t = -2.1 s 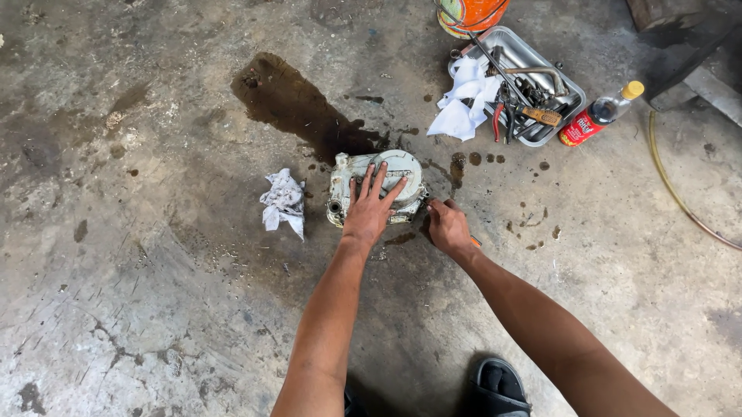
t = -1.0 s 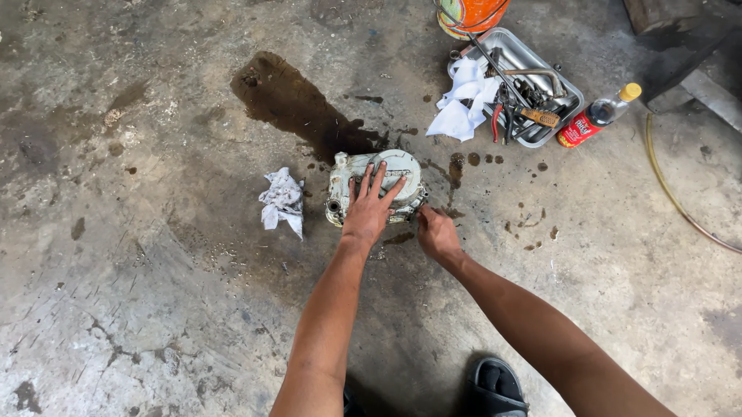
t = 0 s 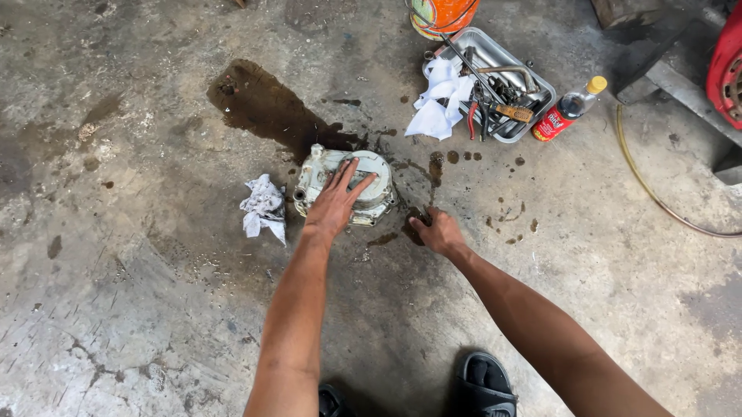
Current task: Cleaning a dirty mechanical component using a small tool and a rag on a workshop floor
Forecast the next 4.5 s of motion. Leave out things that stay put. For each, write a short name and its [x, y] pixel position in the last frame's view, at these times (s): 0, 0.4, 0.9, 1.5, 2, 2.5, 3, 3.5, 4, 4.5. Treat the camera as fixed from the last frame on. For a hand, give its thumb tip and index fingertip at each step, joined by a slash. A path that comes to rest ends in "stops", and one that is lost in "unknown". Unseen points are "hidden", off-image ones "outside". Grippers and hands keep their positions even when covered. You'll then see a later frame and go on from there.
grey metal engine cover: [344, 185] [333, 178] [331, 176] [365, 170] stops
orange utility knife: [426, 231] [430, 231] [428, 226] [433, 229] [431, 225] [415, 232] [420, 231] [420, 223] [423, 211] [428, 209]
left hand: [349, 212]/[372, 177] [322, 199]/[345, 160] [381, 208]/[344, 160] [385, 216]/[387, 163] [375, 214]/[373, 167] stops
right hand: [405, 225]/[417, 227] [408, 219]/[413, 217] [403, 224]/[406, 216] [408, 215]/[419, 205] [409, 213]/[410, 211] [395, 223]/[392, 219] [387, 224]/[389, 217] [391, 219]/[393, 217] [393, 213]/[399, 210] [395, 215]/[401, 210]

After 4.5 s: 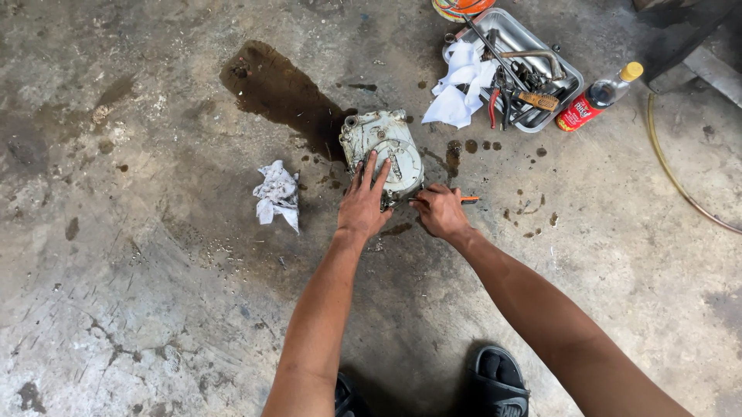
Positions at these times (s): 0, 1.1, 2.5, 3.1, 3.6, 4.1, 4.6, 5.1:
orange utility knife: [445, 200] [440, 203] [437, 191] [438, 192] [432, 200] [428, 202] [435, 203] [421, 211]
left hand: [389, 210]/[388, 161] [384, 198]/[385, 152] stops
right hand: [410, 206]/[417, 201] [409, 200]/[409, 195] [406, 193]/[410, 188] [410, 196]/[414, 193] [407, 197]/[410, 198] [401, 196]/[402, 196] [401, 197]/[407, 198] [398, 203]/[400, 205]

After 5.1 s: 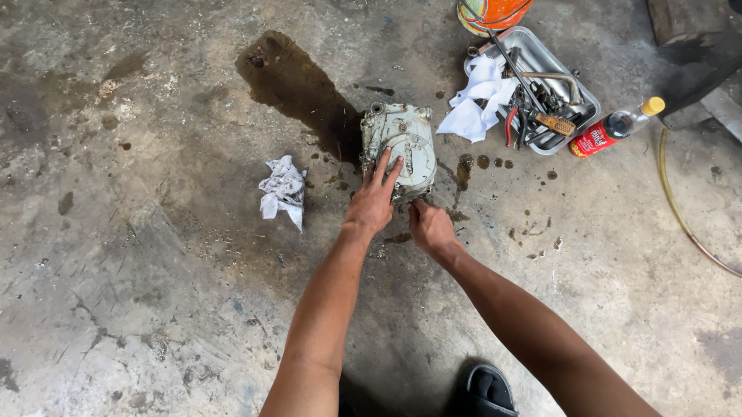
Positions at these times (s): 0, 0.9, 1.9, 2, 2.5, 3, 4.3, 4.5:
orange utility knife: [429, 220] [420, 223] [421, 231] [428, 231] [442, 217] [442, 209] [435, 212] [413, 228]
left hand: [388, 203]/[400, 159] [382, 203]/[400, 159] [385, 204]/[399, 159] [392, 195]/[400, 156] [396, 152]/[364, 156] [399, 143]/[358, 162] [397, 145]/[359, 139] [404, 148]/[363, 127]
right hand: [407, 210]/[408, 212] [398, 210]/[397, 214] [401, 206]/[398, 212] [412, 202]/[414, 208] [442, 179]/[441, 195] [441, 162]/[429, 192] [444, 152]/[434, 175] [433, 170]/[424, 187]

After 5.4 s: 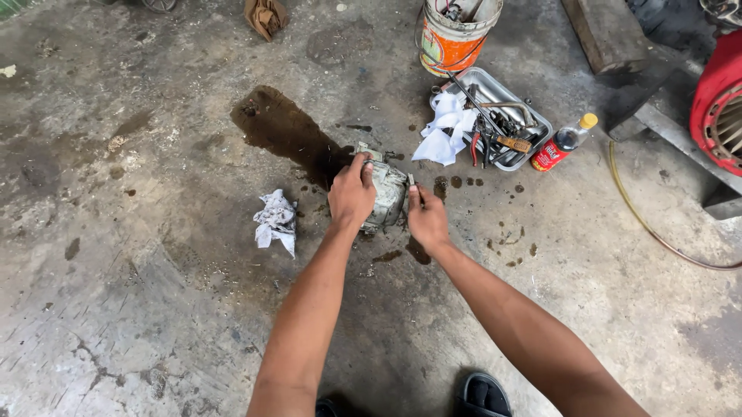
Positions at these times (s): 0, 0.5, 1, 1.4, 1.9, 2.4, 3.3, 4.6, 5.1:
orange utility knife: [421, 206] [435, 199] [436, 196] [437, 195] [438, 196] [430, 199] [434, 197] [434, 184] [431, 188]
left hand: [367, 166]/[371, 158] [368, 164]/[369, 151] [375, 155]/[374, 143] [371, 158]/[371, 145] [367, 167]/[366, 154] stops
right hand: [410, 192]/[408, 192] [406, 190]/[403, 190] [409, 187]/[408, 190] [406, 187]/[405, 189] [407, 189]/[403, 191] [403, 195]/[398, 196] [403, 186]/[398, 186] [402, 189]/[394, 186] [400, 191]/[395, 192]

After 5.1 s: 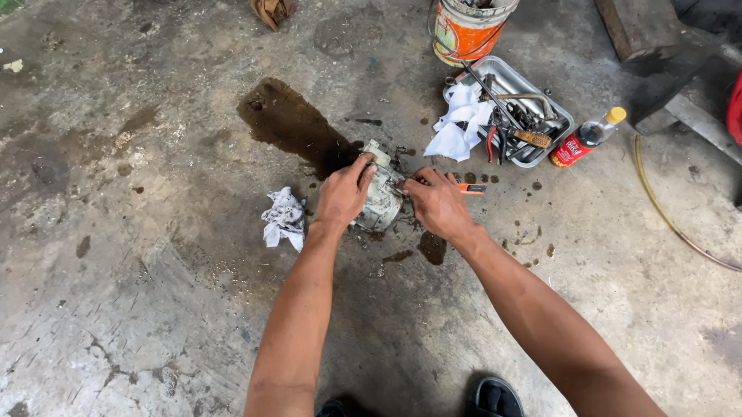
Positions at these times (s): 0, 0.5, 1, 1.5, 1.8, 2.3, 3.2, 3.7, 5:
orange utility knife: [444, 188] [443, 182] [442, 183] [442, 184] [440, 186] [442, 176] [441, 182] [441, 197] [437, 201]
left hand: [372, 168]/[372, 152] [373, 170]/[374, 156] [371, 168]/[372, 155] [372, 170]/[373, 157] [369, 165]/[372, 153] [370, 159]/[350, 156] [369, 156]/[348, 153] stops
right hand: [412, 190]/[407, 192] [405, 187]/[400, 187] [408, 186]/[402, 186] [404, 189]/[403, 188] [404, 185]/[401, 185] [406, 185]/[398, 182] [401, 185]/[401, 182] [418, 175]/[415, 168] [398, 187]/[401, 184]

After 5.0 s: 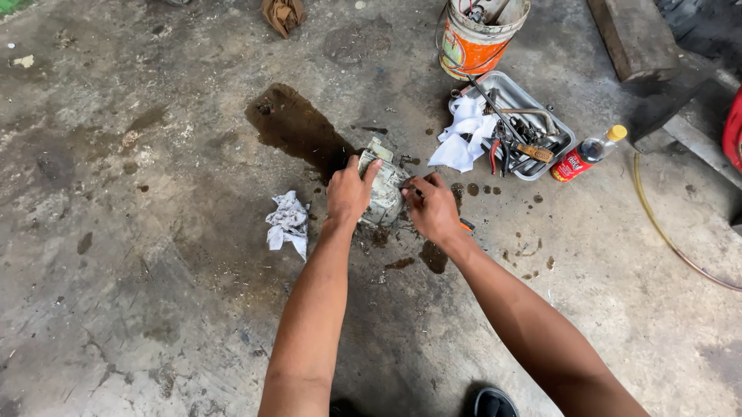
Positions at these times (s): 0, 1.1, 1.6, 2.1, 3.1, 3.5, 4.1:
orange utility knife: [442, 210] [442, 201] [437, 209] [446, 202] [437, 189] [435, 186] [432, 193]
right hand: [403, 195]/[406, 192] [408, 192]/[406, 191] [407, 191]/[406, 191] [408, 192]/[408, 192] [397, 192]/[399, 192] [393, 185]/[395, 185] [401, 173]/[404, 173]

